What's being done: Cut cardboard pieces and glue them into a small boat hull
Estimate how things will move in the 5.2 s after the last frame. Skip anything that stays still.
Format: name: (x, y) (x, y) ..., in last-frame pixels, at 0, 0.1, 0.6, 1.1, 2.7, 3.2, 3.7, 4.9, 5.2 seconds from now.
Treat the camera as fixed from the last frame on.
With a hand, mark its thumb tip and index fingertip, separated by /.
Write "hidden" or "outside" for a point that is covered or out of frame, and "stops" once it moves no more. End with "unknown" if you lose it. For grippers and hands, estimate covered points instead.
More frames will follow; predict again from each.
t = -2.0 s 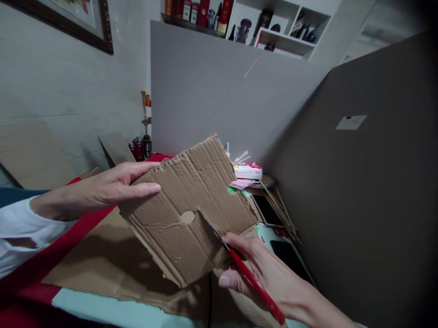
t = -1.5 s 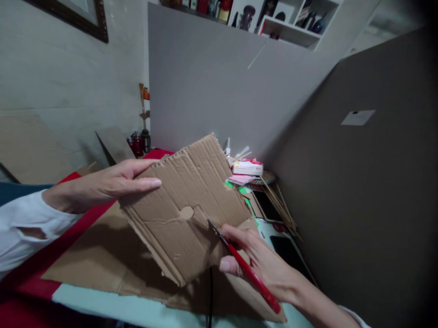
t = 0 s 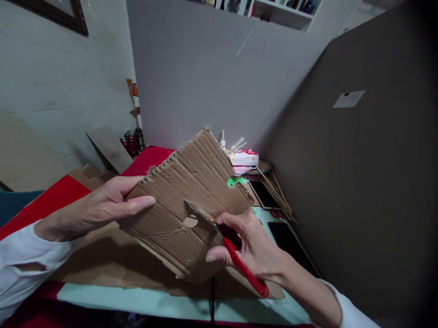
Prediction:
red-handled scissors: (228, 244) (228, 244) (229, 246) (229, 247) (226, 237) (221, 227) (222, 222) (231, 228) (213, 207)
cardboard piece with a round hole: (186, 213) (187, 213) (189, 215) (189, 219) (192, 220) (193, 216) (194, 212) (211, 246) (197, 229)
left hand: (159, 200)/(172, 196) (159, 201)/(171, 194) (159, 201)/(171, 194) (154, 211)/(161, 207) (162, 215)/(181, 206) unknown
right hand: (200, 258)/(226, 245) (202, 250)/(225, 245) (201, 257)/(231, 246) (203, 254)/(220, 250) (205, 237)/(218, 240) (196, 233)/(211, 223) (191, 256)/(223, 226) (197, 241)/(229, 230) (179, 211)/(211, 214)

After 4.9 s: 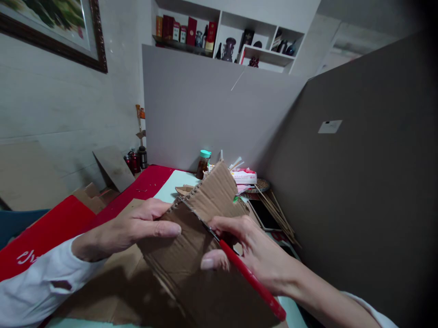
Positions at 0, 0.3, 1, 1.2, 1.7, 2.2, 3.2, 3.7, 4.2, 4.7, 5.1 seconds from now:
red-handled scissors: (229, 251) (211, 228) (183, 187) (184, 184) (181, 193) (179, 196) (165, 201) (228, 185) (255, 231) (250, 234) (250, 233)
cardboard piece with a round hole: (209, 272) (186, 252) (163, 216) (164, 211) (161, 216) (163, 222) (156, 230) (136, 186) (159, 174) (167, 174) (171, 177)
left hand: (182, 231)/(195, 228) (169, 211)/(186, 205) (157, 184)/(168, 182) (158, 181)/(168, 179) (158, 189)/(164, 187) (158, 193)/(165, 195) (152, 195)/(158, 197) (125, 177)/(129, 178) (148, 167)/(149, 167) (166, 179)/(169, 177) (166, 179)/(166, 175)
right hand: (194, 265)/(228, 254) (177, 232)/(209, 236) (157, 188)/(179, 196) (157, 184)/(181, 190) (165, 196)/(168, 194) (163, 197)/(167, 197) (152, 202)/(156, 199) (212, 173)/(215, 186) (244, 216)/(244, 229) (234, 223)/(237, 233) (234, 223)/(237, 235)

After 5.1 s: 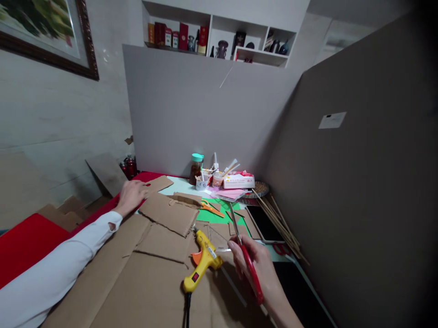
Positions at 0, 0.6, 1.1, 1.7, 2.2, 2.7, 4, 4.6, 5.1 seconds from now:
red-handled scissors: (244, 251) (245, 255) (222, 240) (217, 255) (223, 248) (214, 279) (211, 278) stops
cardboard piece with a round hole: (156, 185) (155, 189) (152, 197) stops
cardboard strip with a notch: (168, 213) (163, 197) (189, 212) (176, 240) (160, 221) (149, 214) (156, 218) (160, 222) (159, 223)
left hand: (153, 187)/(154, 183) (150, 180)/(147, 182) (178, 227)/(172, 227) (187, 244)/(189, 237) (174, 226)/(171, 220) (162, 222)/(154, 211) (167, 224)/(159, 213) (173, 229)/(166, 218) (172, 229)/(166, 220)
right hand: (225, 240)/(230, 253) (225, 241)/(229, 252) (203, 238)/(210, 230) (193, 260)/(202, 244) (204, 245)/(206, 240) (191, 278)/(195, 258) (193, 271)/(201, 290) (185, 279)/(199, 285) (189, 272)/(201, 289)

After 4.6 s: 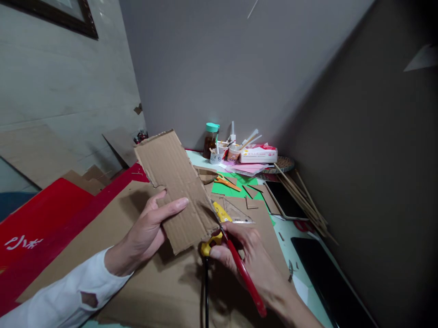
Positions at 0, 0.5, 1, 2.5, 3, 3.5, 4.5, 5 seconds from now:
red-handled scissors: (231, 249) (230, 249) (231, 251) (228, 259) (229, 262) stops
cardboard strip with a notch: (176, 191) (175, 192) (182, 200) (173, 212) (175, 219) (179, 225) (186, 234) (186, 237)
left hand: (190, 199)/(182, 188) (189, 199)/(182, 189) (196, 207)/(193, 197) (196, 215)/(199, 218) (204, 226)/(205, 230) (204, 235)/(205, 236) (200, 252)/(203, 250) (200, 251)/(203, 255)
right hand: (205, 246)/(218, 252) (209, 240)/(220, 256) (208, 243)/(227, 257) (203, 253)/(212, 259) (201, 255)/(208, 245) (200, 258)/(208, 243) (205, 254)/(208, 227) (204, 253)/(207, 225)

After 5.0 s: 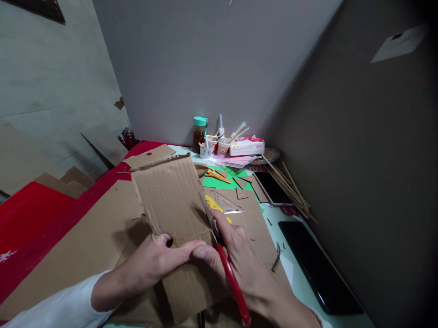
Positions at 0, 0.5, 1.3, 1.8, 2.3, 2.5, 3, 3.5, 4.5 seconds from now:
cardboard strip with a notch: (178, 231) (176, 231) (178, 238) (181, 243) (182, 249) (183, 252) (186, 258) (189, 261) (197, 270)
left hand: (193, 243)/(196, 247) (202, 239)/(200, 240) (193, 215)/(191, 201) (198, 220)/(192, 224) unknown
right hand: (195, 244)/(198, 218) (198, 236)/(197, 233) (187, 250)/(198, 205) (190, 242)/(200, 205) (194, 239)/(200, 208) (191, 244)/(203, 200) (195, 242)/(202, 202) (194, 237)/(204, 203) (197, 229)/(206, 208)

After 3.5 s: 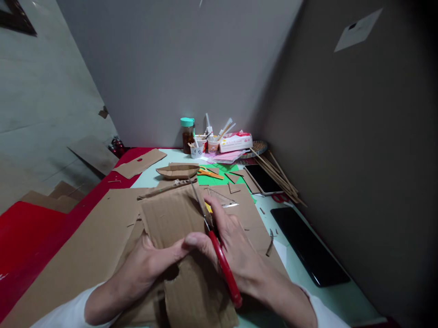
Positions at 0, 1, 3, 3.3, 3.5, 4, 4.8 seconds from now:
red-handled scissors: (215, 241) (218, 238) outside outside outside (274, 254) (213, 226)
cardboard strip with a notch: (183, 256) (191, 264) outside outside outside (175, 292) (151, 234)
left hand: (198, 236)/(195, 244) (207, 242)/(205, 232) outside/(117, 310) unknown
right hand: (185, 233)/(194, 200) (187, 225)/(196, 205) outside outside/(315, 323) outside (248, 257)/(249, 226) (196, 233)/(201, 224)

